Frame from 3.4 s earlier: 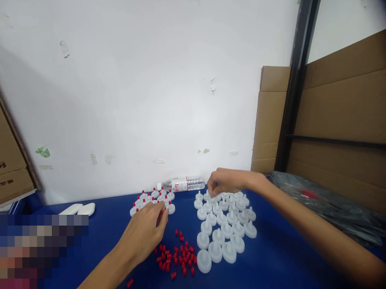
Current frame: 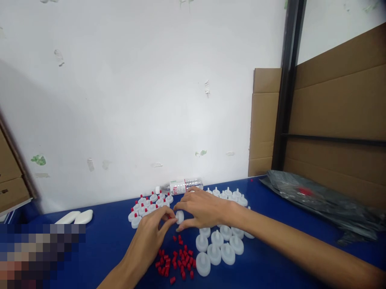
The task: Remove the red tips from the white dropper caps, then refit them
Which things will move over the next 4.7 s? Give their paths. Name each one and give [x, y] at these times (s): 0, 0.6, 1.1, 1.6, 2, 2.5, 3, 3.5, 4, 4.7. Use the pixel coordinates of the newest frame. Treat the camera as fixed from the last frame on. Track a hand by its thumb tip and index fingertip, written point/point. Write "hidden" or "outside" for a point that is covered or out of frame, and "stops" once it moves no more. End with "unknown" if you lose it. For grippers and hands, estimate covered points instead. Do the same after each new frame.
white dropper cap: [180, 217] [177, 209] [215, 165] [221, 188] stops
white dropper cap: hidden hidden hidden hidden hidden hidden [174, 205] [192, 191] [215, 176] [232, 188]
left hand: [174, 217]/[174, 221] [174, 207]/[170, 227] [176, 215]/[176, 229] [171, 223]/[172, 228] [171, 219]/[172, 227] [151, 213]/[157, 208] [169, 211]/[168, 212] [169, 212]/[167, 230] [164, 217]/[167, 223] [163, 221]/[170, 217]
right hand: [179, 231]/[178, 212] [179, 210]/[174, 212] [210, 168]/[210, 164] [217, 185]/[216, 181] unknown

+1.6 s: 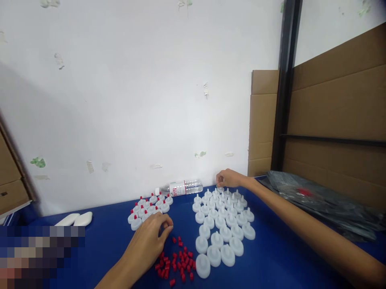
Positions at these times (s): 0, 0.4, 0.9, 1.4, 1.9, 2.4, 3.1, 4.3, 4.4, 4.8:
white dropper cap: hidden hidden hidden [174, 207] [191, 192] [215, 177] [231, 189] hidden hidden hidden
white dropper cap: hidden hidden hidden hidden hidden hidden hidden [176, 218] [175, 220] [184, 205]
left hand: [170, 225]/[172, 229] [171, 221]/[172, 229] [151, 215]/[156, 209] [168, 213]/[167, 214] [168, 214]/[167, 232] [163, 219]/[166, 225] [163, 223]/[169, 219] [170, 213]/[170, 218] [170, 213]/[168, 225] [165, 211]/[160, 225]

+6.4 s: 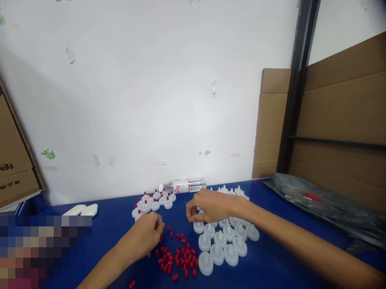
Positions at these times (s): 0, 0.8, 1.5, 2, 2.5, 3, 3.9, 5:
white dropper cap: hidden [140, 218] [140, 218] [152, 217] [165, 216] [179, 215] [193, 217] hidden
white dropper cap: [136, 214] [136, 214] [136, 214] [136, 214] [136, 214] [136, 214] hidden [173, 205]
left hand: [162, 222]/[160, 236] outside unknown
right hand: [192, 223]/[191, 223] [187, 210]/[183, 212] [186, 210]/[183, 210] [186, 210]/[187, 209] [187, 210]/[188, 210] [172, 223]/[176, 211] [187, 215]/[192, 213] [172, 224]/[169, 198]

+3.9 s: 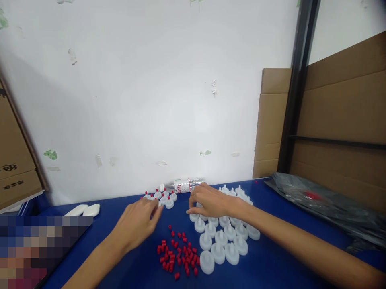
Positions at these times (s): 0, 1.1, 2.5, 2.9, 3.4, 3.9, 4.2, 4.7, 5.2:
white dropper cap: hidden [175, 205] [191, 206] hidden hidden hidden hidden [193, 208] [193, 208]
white dropper cap: [148, 207] [148, 207] [148, 207] [149, 210] [150, 214] [178, 211] [174, 206] [197, 187] [194, 198]
left hand: [161, 206]/[155, 217] [166, 201]/[165, 213] [169, 231]/[171, 232] [147, 204]/[153, 198] [148, 208]/[150, 209] [174, 208]/[172, 217] [171, 199]/[166, 219] [162, 210]/[158, 222] [174, 218]/[169, 233]
right hand: [188, 215]/[193, 213] [174, 223]/[171, 198] [189, 203]/[191, 203] [184, 210]/[189, 212] [183, 207]/[186, 208] [174, 221]/[175, 210] [175, 214]/[174, 207] [192, 191]/[191, 188] [192, 199]/[193, 194]

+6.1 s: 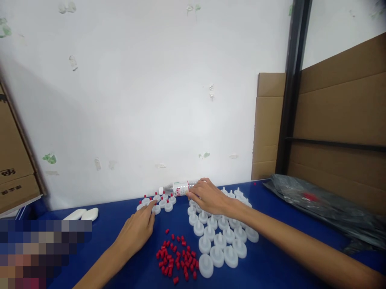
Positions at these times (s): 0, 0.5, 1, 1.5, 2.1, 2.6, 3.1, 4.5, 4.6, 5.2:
white dropper cap: [156, 210] [175, 210] [186, 192] [193, 192] [194, 195] [193, 197] hidden hidden hidden [195, 198]
white dropper cap: [168, 207] [168, 207] [168, 207] [168, 207] [168, 207] [168, 207] [168, 207] [173, 205] [171, 201] [202, 186]
left hand: [153, 212]/[157, 204] [170, 211]/[168, 215] [169, 204]/[164, 225] [167, 220]/[166, 228] [170, 228]/[171, 235] [170, 225]/[171, 234] [155, 213]/[166, 199] [163, 211]/[169, 212] [161, 206]/[165, 210] [169, 217]/[170, 223]
right hand: [188, 193]/[193, 202] [176, 219]/[172, 200] [184, 198]/[180, 202] [189, 188]/[189, 182] [191, 195]/[190, 188] [190, 199]/[189, 192] [193, 198]/[191, 192] [171, 213]/[173, 209] [177, 201]/[173, 201] [199, 188]/[198, 183]

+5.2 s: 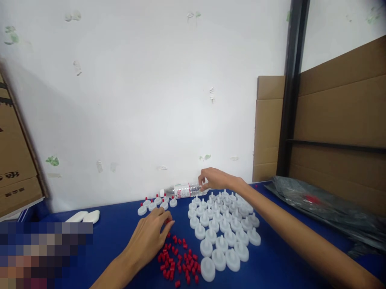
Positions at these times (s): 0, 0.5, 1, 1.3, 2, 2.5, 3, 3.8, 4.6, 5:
white dropper cap: [203, 188] [205, 196] [205, 199] [204, 200] hidden hidden hidden hidden hidden hidden
white dropper cap: [142, 210] [142, 210] [142, 210] [142, 210] [143, 210] [169, 207] [170, 207] [182, 214] [185, 222] [185, 222]
white dropper cap: [152, 206] [152, 206] [152, 206] [152, 206] [152, 206] [152, 206] [152, 206] [152, 206] [158, 216] [167, 209]
small red tip: [141, 205] [141, 205] [141, 205] [145, 204] [154, 202] [162, 201] hidden hidden hidden hidden
small red tip: hidden hidden [152, 201] [152, 201] [152, 201] hidden hidden hidden [156, 211] hidden
left hand: [171, 219]/[171, 225] [171, 221]/[173, 225] [174, 223]/[175, 227] [158, 211]/[162, 209] [141, 209]/[142, 207] [166, 201]/[161, 208] [167, 202]/[164, 220] [163, 215]/[163, 217] [157, 211]/[156, 213] [164, 204]/[163, 213]
right hand: [201, 190]/[200, 185] [203, 199]/[201, 194] [202, 198]/[200, 193] [195, 195]/[195, 190] [187, 197]/[191, 198] [172, 221]/[173, 203] [167, 220]/[168, 208] [179, 214]/[179, 211] [172, 214]/[171, 205] [162, 220]/[165, 208]

